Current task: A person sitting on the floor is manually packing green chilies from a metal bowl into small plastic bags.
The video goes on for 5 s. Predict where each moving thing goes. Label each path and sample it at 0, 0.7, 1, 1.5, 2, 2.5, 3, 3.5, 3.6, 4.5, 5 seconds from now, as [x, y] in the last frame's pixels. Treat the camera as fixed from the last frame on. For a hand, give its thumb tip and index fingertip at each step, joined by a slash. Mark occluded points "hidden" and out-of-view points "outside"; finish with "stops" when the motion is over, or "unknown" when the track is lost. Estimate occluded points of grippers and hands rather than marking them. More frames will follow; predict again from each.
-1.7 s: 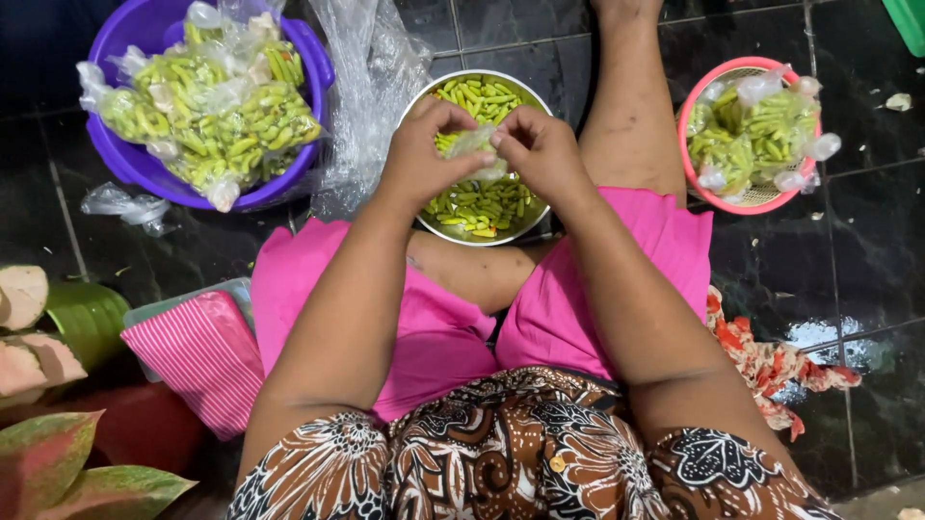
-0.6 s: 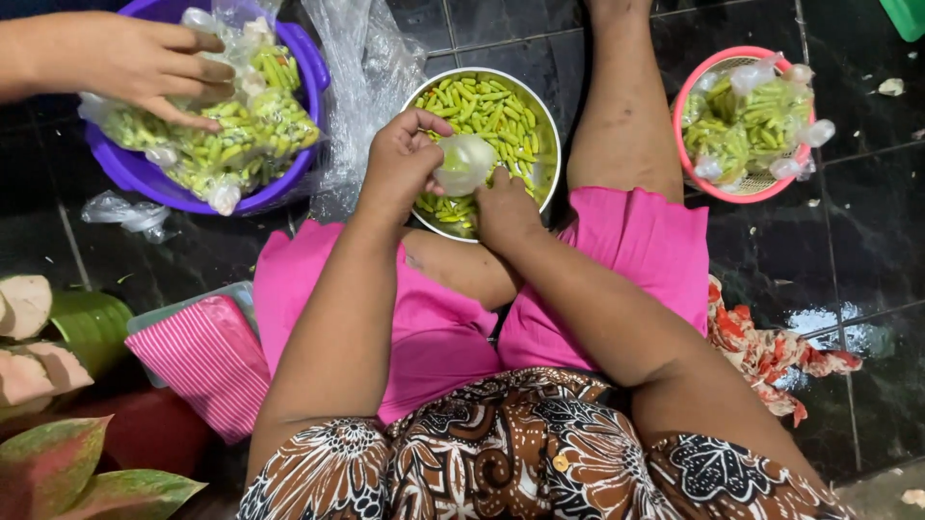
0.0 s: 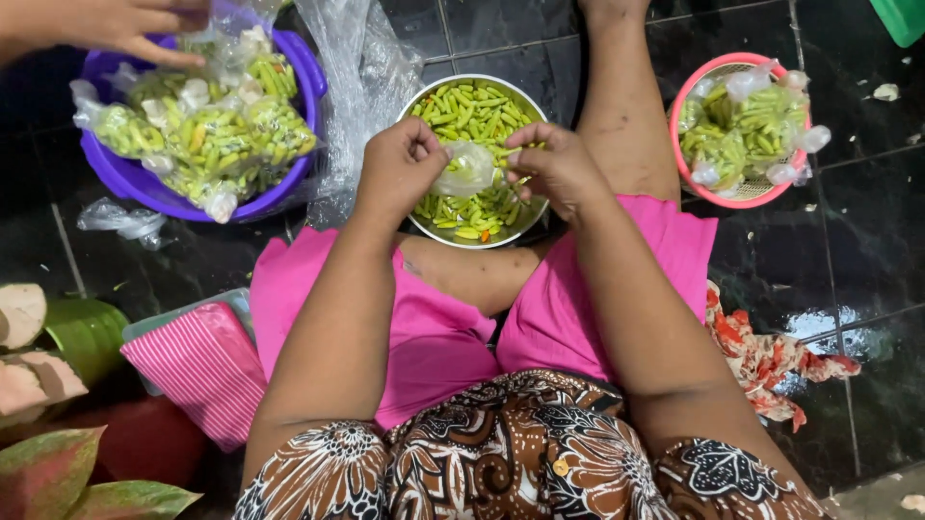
small clear plastic bag of green chilies: [465, 170] [472, 179] [443, 164] [440, 151] [452, 158] [450, 162] [447, 160] [461, 165] [468, 167] [471, 160] [471, 158]
left hand: [440, 154]/[436, 154] [451, 158]/[450, 161] [423, 138]/[422, 137] [417, 129]/[412, 130] [419, 146]/[421, 122] [430, 139]/[435, 133] [425, 138]/[427, 135] [443, 146]/[443, 142] [445, 148]/[443, 145] [454, 147]/[450, 151] [448, 143]/[445, 144]
right hand: [509, 159]/[508, 143] [486, 146]/[469, 130] [518, 156]/[518, 155] [440, 218]/[439, 187] [467, 216]/[483, 177] [470, 214]/[470, 189] [485, 174]/[485, 154] [483, 164]/[490, 155] [493, 166]/[500, 151] [496, 150]/[484, 121] [508, 132]/[497, 119]

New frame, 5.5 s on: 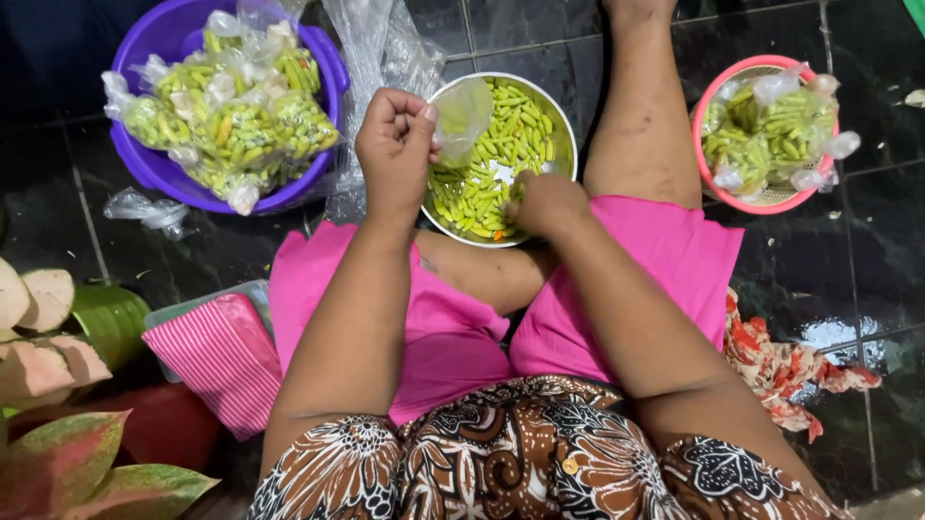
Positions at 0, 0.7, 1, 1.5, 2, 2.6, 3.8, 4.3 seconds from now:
small clear plastic bag of green chilies: [460, 123] [479, 137] [476, 145] [501, 147] [489, 158] [490, 151] [472, 180] [476, 182]
left hand: [431, 115]/[423, 115] [452, 129]/[444, 129] [455, 138]/[447, 130] [474, 144]/[474, 138] [475, 148]/[475, 143] [459, 147]/[460, 144] [461, 151]/[465, 148] [469, 155]/[472, 148]
right hand: [510, 199]/[523, 177] [488, 210]/[478, 188] [507, 194]/[503, 181] [550, 145]/[552, 121] [516, 144]/[506, 122] [541, 111]/[529, 92] [502, 200]/[493, 153] [499, 206]/[497, 158]

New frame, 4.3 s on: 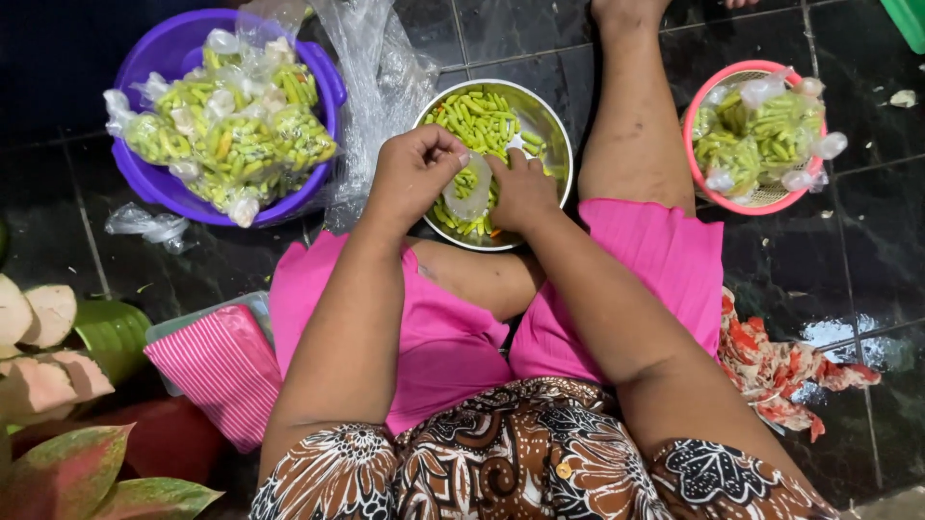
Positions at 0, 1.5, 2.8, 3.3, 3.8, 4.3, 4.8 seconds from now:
small clear plastic bag of green chilies: [468, 189] [471, 167] [528, 141] [495, 155] [474, 197] [495, 150] [503, 192]
left hand: [460, 163]/[463, 156] [452, 139]/[455, 137] [481, 195]/[487, 185] [453, 142]/[454, 147] [464, 160]/[469, 159] [483, 160]/[486, 152] [501, 196]/[500, 200]
right hand: [494, 211]/[491, 165] [513, 145]/[502, 123] [633, 108]/[641, 76] [541, 179]/[541, 198] [494, 175]/[499, 177] [480, 176]/[490, 166] [506, 190]/[510, 142]

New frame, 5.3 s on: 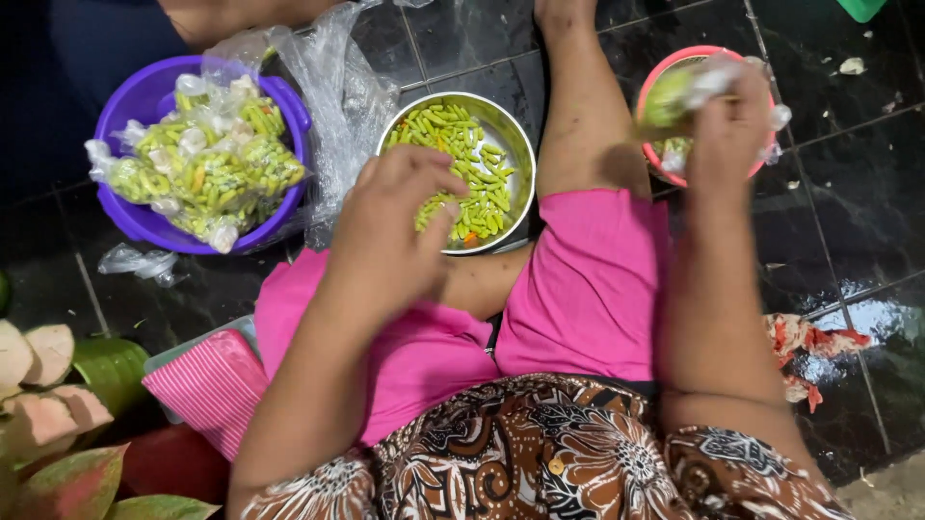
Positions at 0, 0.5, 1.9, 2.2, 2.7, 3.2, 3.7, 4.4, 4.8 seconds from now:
small clear plastic bag of green chilies: [682, 95] [697, 118] hidden hidden hidden hidden hidden hidden hidden
small clear plastic bag: hidden hidden outside outside [509, 133] [482, 142] [465, 148] [463, 148] [451, 128]
right hand: [702, 111]/[699, 78] [698, 155]/[707, 115] [466, 32]/outside [454, 1]/outside [532, 147]/[541, 125] [482, 172]/[488, 156] [486, 175]/[477, 165] [478, 170]/[466, 155] [464, 154]/[468, 129]

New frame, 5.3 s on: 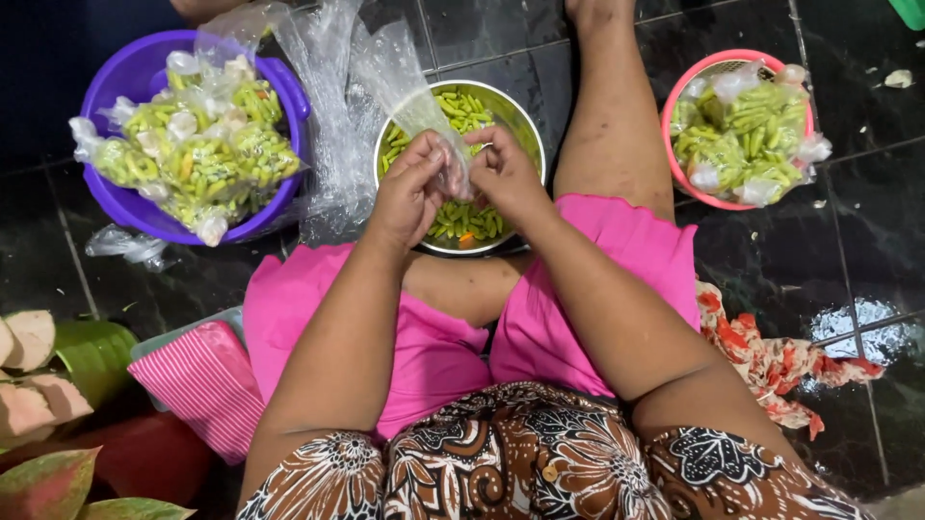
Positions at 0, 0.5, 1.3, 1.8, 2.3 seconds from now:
small clear plastic bag: [419, 113] [456, 113] [455, 148] [408, 117] [413, 128]
left hand: [442, 149]/[445, 159] [427, 147]/[398, 103] [462, 172]/[437, 127] [441, 157]/[398, 88] [439, 159]/[403, 95]
right hand: [477, 170]/[473, 143] [465, 166]/[473, 174] [482, 166]/[489, 156] [481, 173]/[482, 136] [478, 221]/[460, 170]

